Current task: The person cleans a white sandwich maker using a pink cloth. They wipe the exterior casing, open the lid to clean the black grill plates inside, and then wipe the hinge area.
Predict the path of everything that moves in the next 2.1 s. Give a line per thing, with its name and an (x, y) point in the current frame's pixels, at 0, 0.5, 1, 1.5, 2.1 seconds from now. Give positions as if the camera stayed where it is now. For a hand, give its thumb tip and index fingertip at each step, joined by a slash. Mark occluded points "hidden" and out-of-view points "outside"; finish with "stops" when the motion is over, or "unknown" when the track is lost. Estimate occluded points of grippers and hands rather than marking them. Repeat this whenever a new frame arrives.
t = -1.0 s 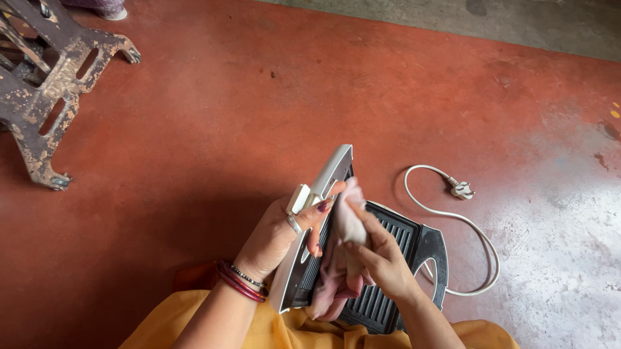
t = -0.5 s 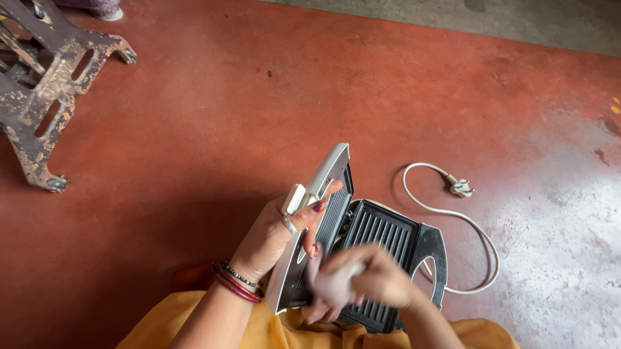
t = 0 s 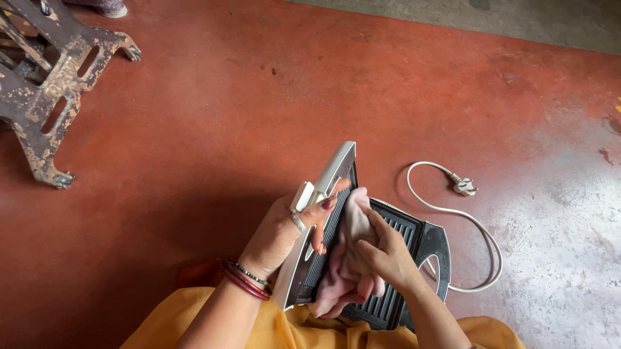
pink cloth: (349, 254) (338, 325) (348, 243) (325, 290) (340, 257)
left hand: (327, 202)/(345, 192) (326, 203)/(346, 190) (323, 205)/(343, 191) (322, 202)/(337, 207) (321, 203)/(341, 190)
right hand: (360, 244)/(362, 204) (328, 304)/(326, 302) (352, 246)/(349, 209) (352, 292)/(325, 279) (348, 269)/(339, 226)

